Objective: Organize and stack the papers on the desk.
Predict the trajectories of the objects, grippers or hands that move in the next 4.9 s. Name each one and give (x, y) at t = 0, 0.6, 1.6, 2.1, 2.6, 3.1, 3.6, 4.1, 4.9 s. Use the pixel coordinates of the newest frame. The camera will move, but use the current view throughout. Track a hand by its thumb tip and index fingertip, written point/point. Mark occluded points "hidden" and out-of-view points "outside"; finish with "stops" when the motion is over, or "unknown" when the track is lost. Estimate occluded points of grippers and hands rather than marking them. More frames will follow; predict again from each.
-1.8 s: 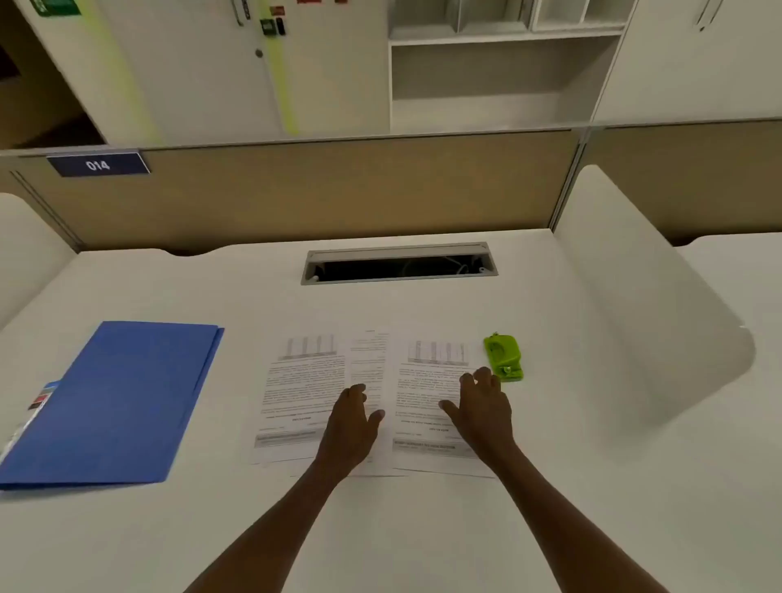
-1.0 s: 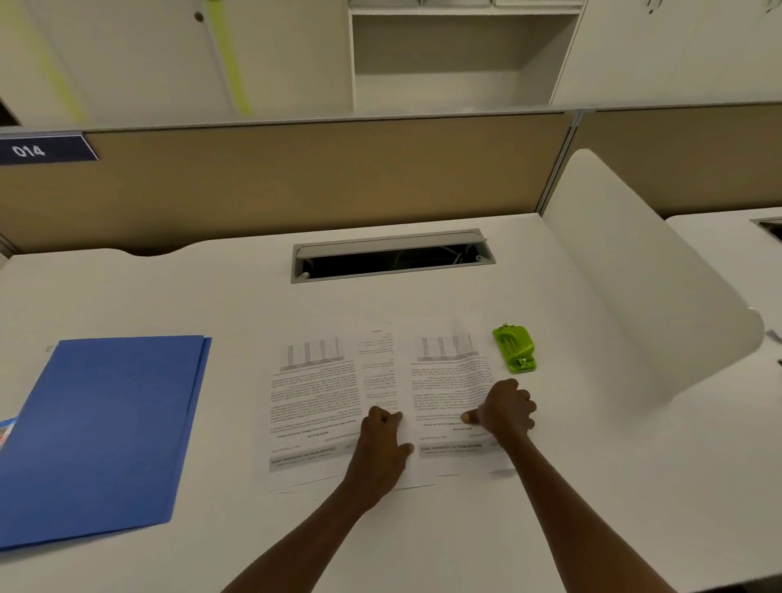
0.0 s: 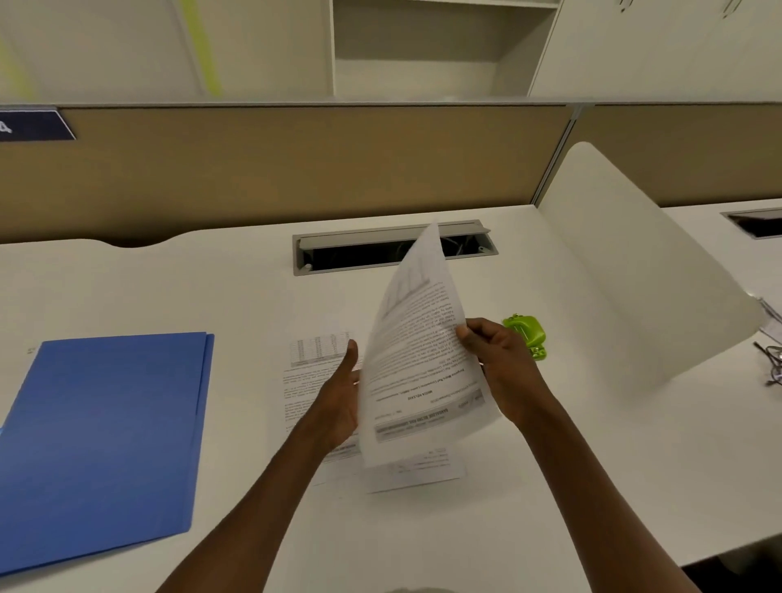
printed sheet with table: (422, 361) (357, 407) (352, 394) (345, 386) hidden hidden hidden hidden hidden
printed text sheet: (415, 471) (415, 471) (437, 352) (425, 300) (370, 363) (345, 377) (294, 386) (296, 393) (296, 396)
densely printed text sheet: (395, 371) (395, 371) (395, 371) (395, 371) (395, 371) (395, 371) (395, 371) (412, 348) (372, 300)
left hand: (359, 346)/(390, 365) (324, 393)/(325, 382) (320, 390)/(319, 385) (315, 370)/(325, 367) (336, 364)/(346, 358) (309, 372)/(304, 357) (260, 382)/(252, 367) (260, 387)/(256, 373) (286, 365)/(284, 354)
right hand: (459, 330)/(446, 328) (445, 397)/(478, 387) (482, 346)/(480, 351) (493, 298)/(486, 303) (422, 354)/(432, 336) (412, 366)/(423, 360) (393, 397)/(428, 377) (430, 356)/(436, 375) (433, 271)/(431, 283)

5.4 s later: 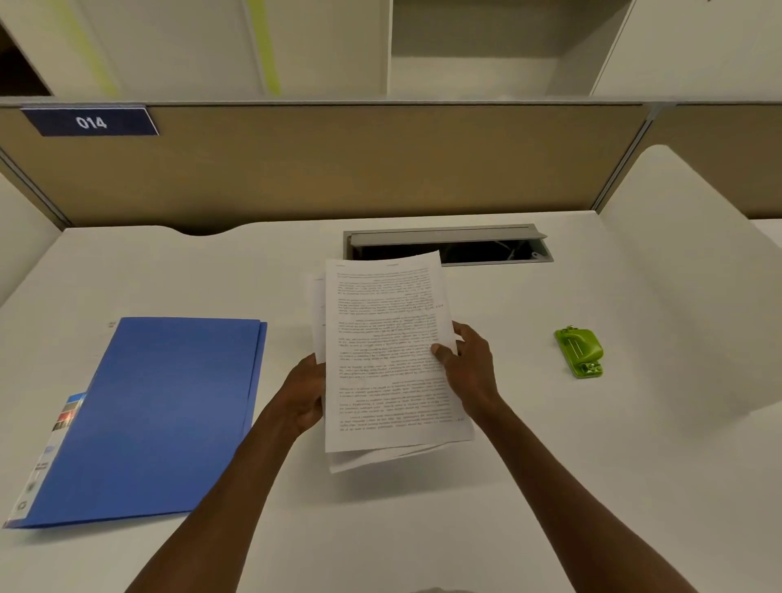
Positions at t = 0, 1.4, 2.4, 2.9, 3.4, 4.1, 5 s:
densely printed text sheet: (391, 355) (316, 377) (328, 371) hidden hidden hidden hidden
printed sheet with table: hidden (410, 380) (432, 286) (390, 310) (403, 298) (406, 322) (411, 313)
left hand: (351, 362)/(360, 359) (281, 369)/(283, 361) (299, 358)/(300, 347) (347, 335)/(353, 330) (373, 311)/(372, 298) (391, 326)/(378, 306) (407, 285)/(405, 261)
right hand: (435, 345)/(443, 326) (414, 394)/(457, 377) (486, 304)/(482, 313) (436, 332)/(444, 325) (442, 341)/(446, 317) (437, 333)/(444, 309) (406, 296)/(416, 272)

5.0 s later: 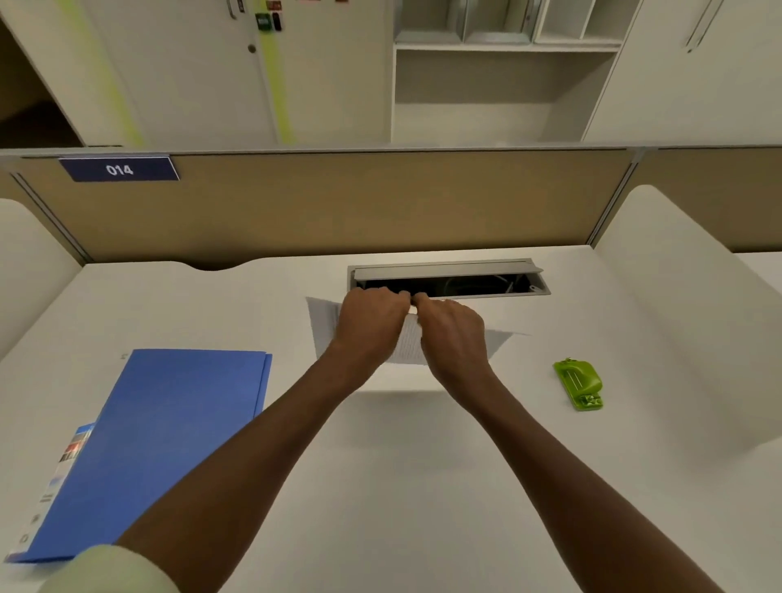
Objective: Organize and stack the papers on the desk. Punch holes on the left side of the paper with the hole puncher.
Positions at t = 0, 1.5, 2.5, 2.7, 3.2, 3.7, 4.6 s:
printed sheet with table: (409, 346) (420, 352) (523, 405) (520, 401) (522, 402) (532, 403) (531, 400)
left hand: (406, 319)/(404, 296) (387, 370)/(386, 348) (495, 407)/(484, 392) (494, 403)/(483, 388) (497, 402)/(487, 386) (509, 403)/(501, 386) (508, 400)/(498, 386)
right hand: (405, 329)/(414, 307) (455, 368)/(465, 350) (597, 372)/(616, 388) (593, 372)/(604, 389) (590, 370)/(590, 380) (591, 372)/(599, 388) (580, 374)/(601, 382)

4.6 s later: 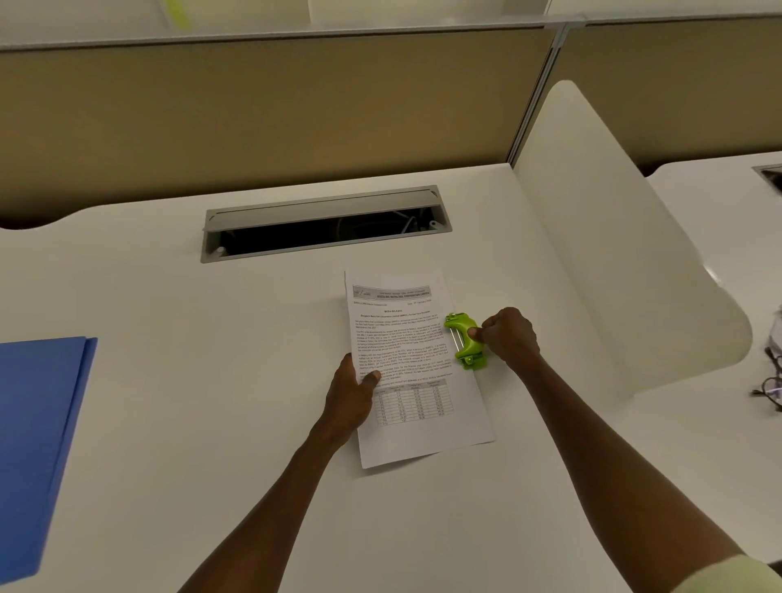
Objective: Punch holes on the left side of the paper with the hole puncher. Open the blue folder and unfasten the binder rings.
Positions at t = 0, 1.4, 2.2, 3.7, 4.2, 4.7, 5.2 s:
printed sheet with table: (407, 366) (397, 367) (345, 382) (271, 416) stops
left hand: (376, 370)/(370, 353) (361, 380)/(357, 361) (308, 399)/(303, 373) (205, 420)/(204, 436) (129, 447)/(135, 439) (47, 474)/(51, 466) outside
right hand: (464, 331)/(486, 337) (476, 330)/(483, 328) (411, 339)/(418, 342) (352, 383)/(347, 405) (328, 398)/(317, 416) (256, 414)/(255, 398) (85, 474)/(95, 459)

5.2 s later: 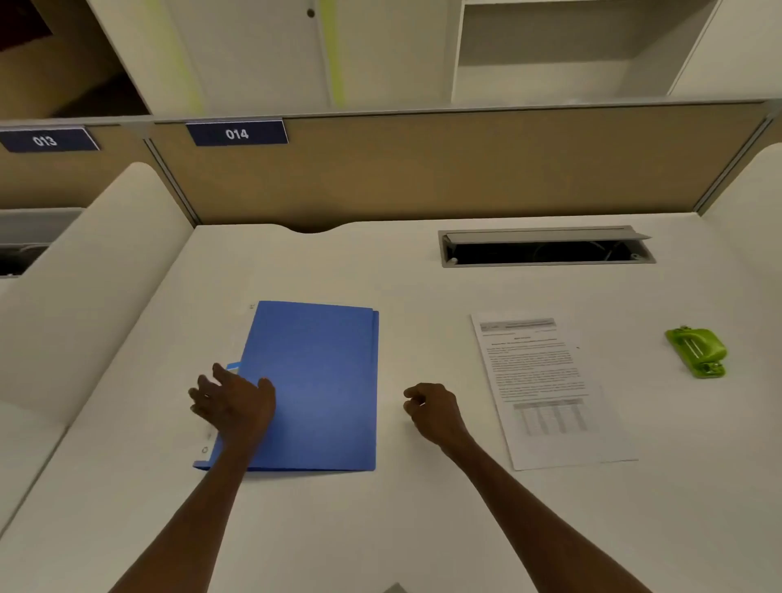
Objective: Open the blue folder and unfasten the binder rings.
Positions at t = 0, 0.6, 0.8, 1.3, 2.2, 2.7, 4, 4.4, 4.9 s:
blue ring binder folder: (305, 381) (342, 372) (347, 370) (345, 362) (267, 376) (268, 372) stops
left hand: (265, 387)/(217, 377) (312, 390)/(274, 370) (338, 442)/(291, 366) (309, 437)/(282, 373) (202, 435)/(218, 463) (288, 403)/(274, 387) (294, 399)/(288, 393) (288, 392)/(285, 393) (274, 391)/(275, 411)
right hand: (411, 401)/(408, 394) (413, 417)/(413, 409) (422, 417)/(417, 401) (427, 410)/(420, 417) (408, 404)/(410, 399) (400, 414)/(402, 408) (322, 353)/(309, 340) (325, 350)/(301, 338) (316, 365)/(294, 334)

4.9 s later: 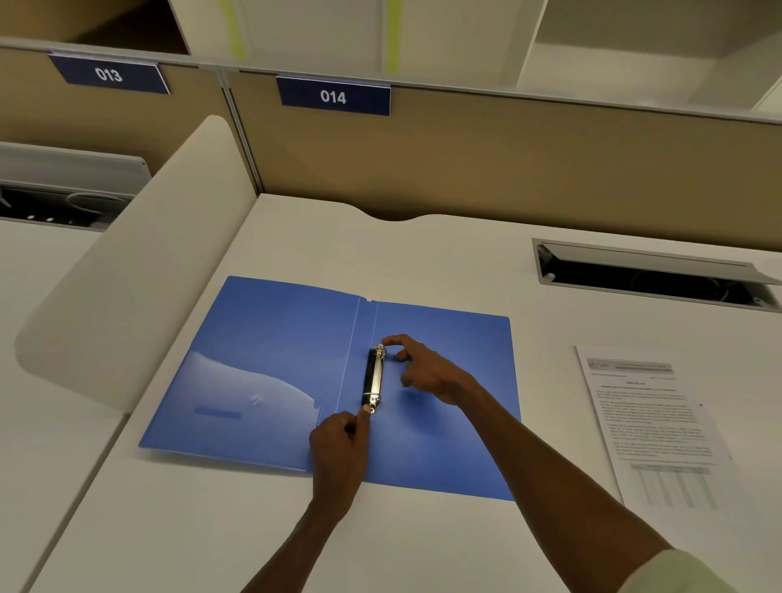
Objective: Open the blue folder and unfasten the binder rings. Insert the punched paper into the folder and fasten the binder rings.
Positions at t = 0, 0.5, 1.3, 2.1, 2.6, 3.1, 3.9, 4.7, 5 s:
left hand: (363, 411)/(363, 434) (365, 396)/(367, 389) (363, 392)/(363, 392) (381, 403)/(365, 386) (494, 416)/(484, 397) (625, 460)/(587, 427) (632, 452)/(609, 443) (639, 446)/(622, 446) (650, 452)/(633, 445)
right hand: (408, 385)/(384, 345) (409, 401)/(378, 388) (421, 403)/(384, 394) (433, 402)/(416, 377) (544, 409)/(533, 379) (690, 456)/(728, 454) (692, 465)/(731, 466) stops

